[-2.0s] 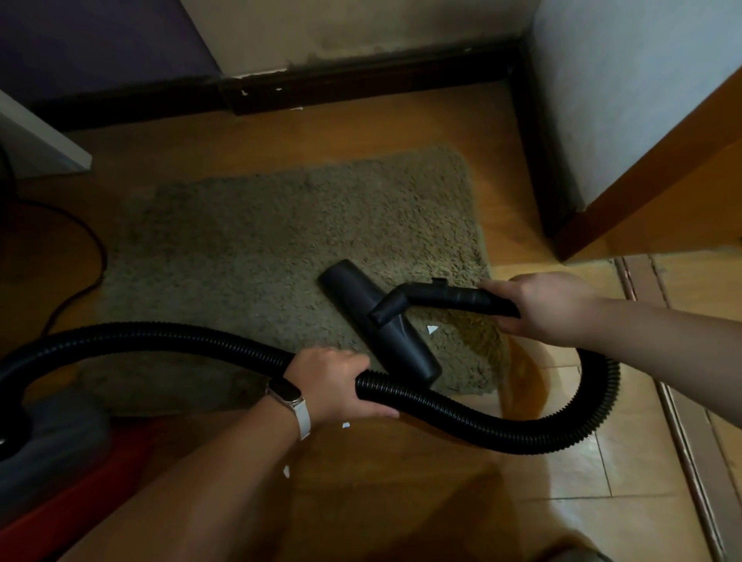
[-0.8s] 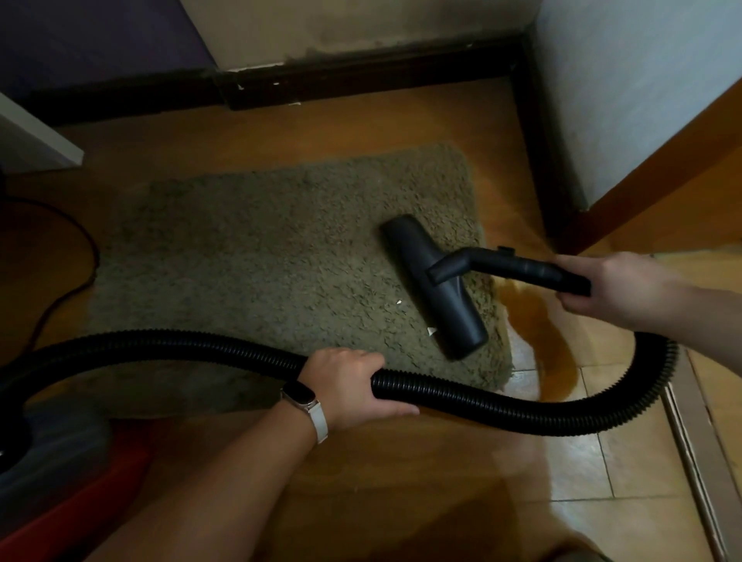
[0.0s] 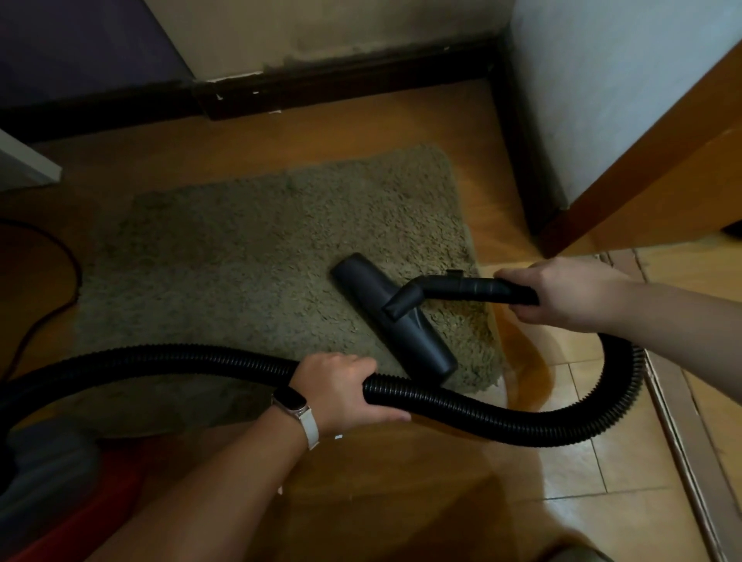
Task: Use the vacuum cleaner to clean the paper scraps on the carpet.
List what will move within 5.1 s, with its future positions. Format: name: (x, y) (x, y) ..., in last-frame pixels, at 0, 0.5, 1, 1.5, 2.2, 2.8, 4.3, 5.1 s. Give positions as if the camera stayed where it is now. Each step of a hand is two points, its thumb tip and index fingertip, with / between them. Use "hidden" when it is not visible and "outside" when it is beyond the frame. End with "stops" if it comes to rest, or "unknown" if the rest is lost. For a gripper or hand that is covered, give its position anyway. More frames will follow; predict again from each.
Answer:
black vacuum hose with floor nozzle: (458, 411) (458, 428) (460, 442) (454, 447) (422, 418) (326, 409) (357, 500) (369, 396)
green shaggy rug: (278, 287) (282, 301) (282, 320) (288, 325) stops
left hand: (407, 411)/(368, 378) (405, 419)/(367, 382) (406, 437)/(367, 397) (402, 442)/(364, 401) (358, 416)/(318, 385) (259, 413)/(223, 377) (280, 541)/(241, 510) (300, 401)/(263, 378)
right hand: (511, 306)/(493, 279) (518, 342)/(495, 316) (504, 356)/(474, 322) (500, 349)/(474, 317) (477, 316)/(459, 286) (371, 280)/(368, 264) (367, 356)/(339, 332) (424, 276)/(422, 263)

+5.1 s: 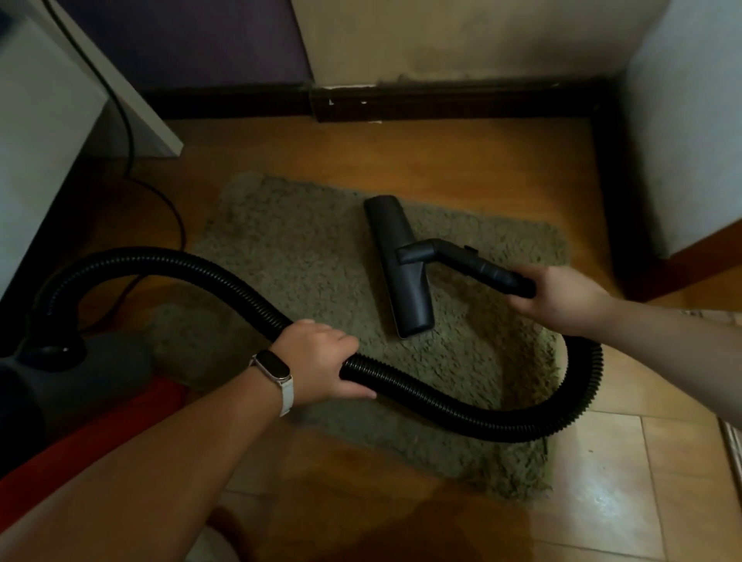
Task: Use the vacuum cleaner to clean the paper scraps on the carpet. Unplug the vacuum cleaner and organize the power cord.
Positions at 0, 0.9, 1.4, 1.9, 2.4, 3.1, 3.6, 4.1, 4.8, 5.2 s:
red and black vacuum cleaner: (64, 406) (64, 406) (64, 406) (64, 406) (64, 406) outside outside outside stops
black vacuum hose with floor nozzle: (429, 402) (420, 417) (371, 381) stops
left hand: (375, 390)/(343, 362) (371, 395)/(357, 360) (276, 348)/(281, 289) outside outside outside outside outside unknown
right hand: (508, 297)/(506, 285) (499, 317)/(498, 275) (373, 299)/(358, 256) (99, 360)/(90, 304) outside outside outside outside unknown

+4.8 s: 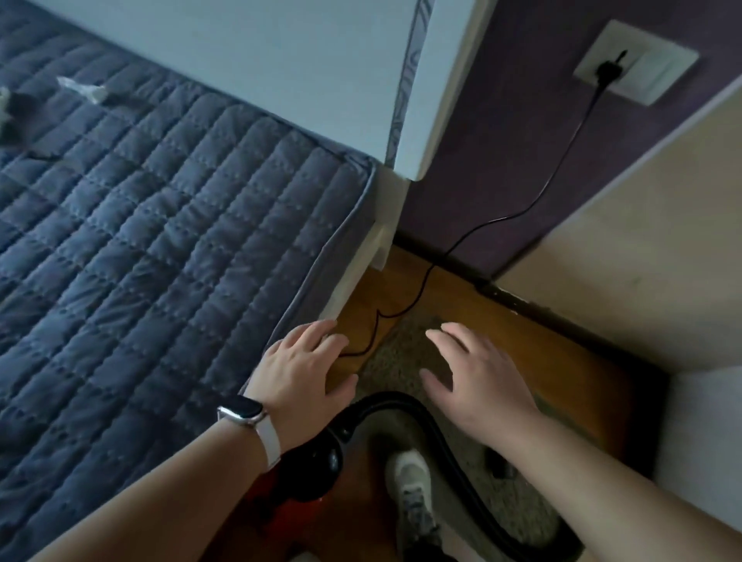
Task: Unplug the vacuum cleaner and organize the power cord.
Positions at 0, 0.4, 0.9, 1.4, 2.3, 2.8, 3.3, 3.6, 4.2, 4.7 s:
black power cord with plug: (470, 234) (470, 234) (514, 191) (500, 220) (416, 436) (399, 498) (343, 404) (324, 430) (338, 439) (329, 420)
left hand: (356, 377)/(347, 347) (468, 258)/(457, 236) (571, 189)/(556, 170) (516, 203)/(487, 230) (387, 412)/(357, 413) (301, 527)/(280, 545) (286, 474)/(288, 481) (293, 472)/(301, 478) (281, 477)/(283, 472) (310, 476)/(290, 466)
right hand: (421, 365)/(427, 322) (531, 253)/(541, 229) (594, 77)/(605, 91) (592, 92)/(591, 117) (442, 326)/(445, 334) (389, 480)/(396, 489) (322, 464)/(316, 461) (309, 471)/(315, 468) (315, 477)/(315, 463) (313, 476)/(313, 476)

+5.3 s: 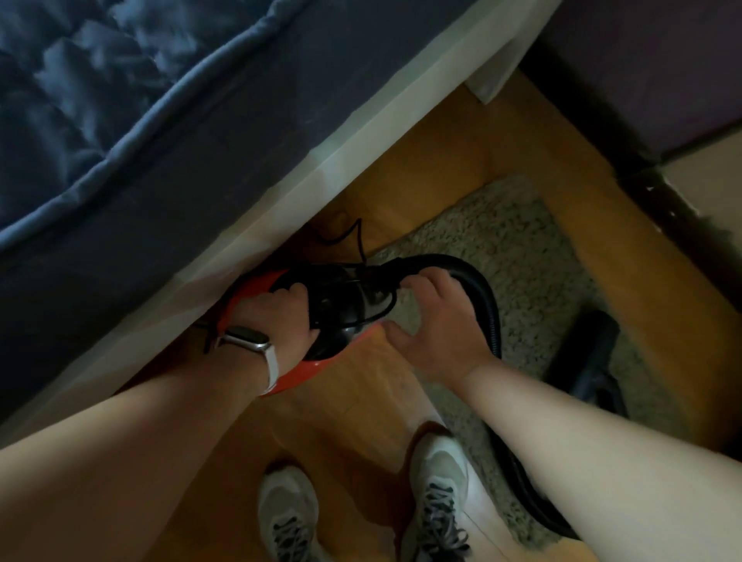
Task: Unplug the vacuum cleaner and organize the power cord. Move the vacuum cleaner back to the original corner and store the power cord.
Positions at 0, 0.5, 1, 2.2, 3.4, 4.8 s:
red and black vacuum cleaner: (319, 319) (364, 325) (356, 324) hidden hidden hidden
black vacuum hose with floor nozzle: (492, 330) (504, 407) (503, 419) hidden hidden hidden
black power cord with plug: (371, 313) (404, 298) (391, 305) hidden hidden hidden
left hand: (319, 315)/(299, 299) (350, 302)/(337, 285) (341, 314)/(329, 294) unknown
right hand: (386, 321)/(399, 279) (473, 339)/(500, 313) (482, 354)/(493, 352) unknown

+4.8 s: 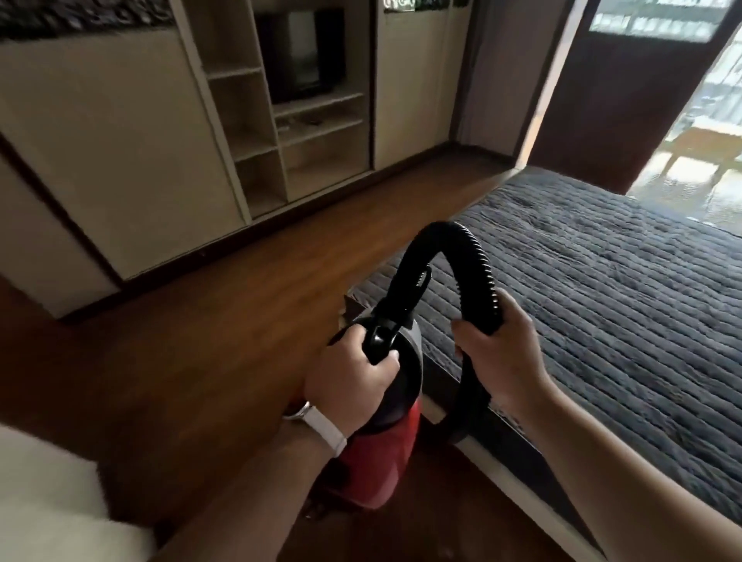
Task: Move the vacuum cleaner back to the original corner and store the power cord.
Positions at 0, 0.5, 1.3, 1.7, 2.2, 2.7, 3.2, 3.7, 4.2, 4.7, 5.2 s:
red and black vacuum cleaner: (377, 423) (287, 307) (210, 204) (185, 160) (234, 127) (279, 103) (319, 80) (367, 77) (409, 68) (449, 60) (486, 56)
black vacuum hose with floor nozzle: (479, 301) (324, 220) (240, 144) (236, 111) (267, 93) (312, 73) (352, 53) (400, 54) (442, 47) (480, 38) (518, 37)
black power cord with plug: (406, 301) (274, 233) (202, 157) (197, 122) (239, 98) (289, 78) (336, 62) (385, 61) (426, 52) (468, 46) (507, 42)
left hand: (396, 350)/(374, 358) (277, 260)/(265, 268) (206, 178)/(196, 182) (194, 140)/(183, 143) (237, 110)/(230, 114) (284, 89)/(277, 93) (330, 71)/(324, 72) (378, 68)/(376, 68) (420, 59)/(417, 59) (460, 52)/(458, 54) (498, 48)/(498, 49)
right hand: (455, 327)/(467, 322) (316, 239)/(320, 231) (235, 157)/(236, 149) (230, 121)/(232, 117) (261, 101)/(262, 94) (306, 79)/(307, 73) (346, 60)/(348, 52) (395, 59)/(396, 54) (436, 51)/(438, 48) (476, 43)/(477, 39) (513, 40)/(515, 37)

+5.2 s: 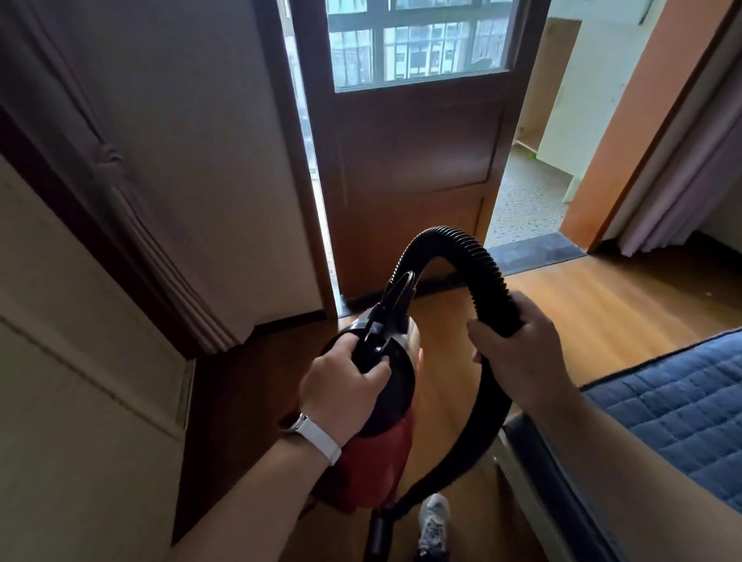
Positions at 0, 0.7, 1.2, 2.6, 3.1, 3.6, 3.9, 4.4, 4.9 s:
red and black vacuum cleaner: (371, 429) (450, 236) (496, 175) (677, 135) (733, 120) outside outside outside outside
black vacuum hose with floor nozzle: (496, 311) (528, 171) (583, 133) outside outside outside outside outside outside
black power cord with plug: (390, 307) (463, 175) (529, 139) (712, 116) outside outside outside outside outside
left hand: (384, 355)/(374, 351) (460, 199)/(451, 193) (519, 156)/(511, 155) (702, 124)/(703, 121) outside outside outside outside outside
right hand: (465, 323)/(480, 313) (511, 184)/(518, 176) (570, 142)/(575, 135) outside outside outside outside outside outside

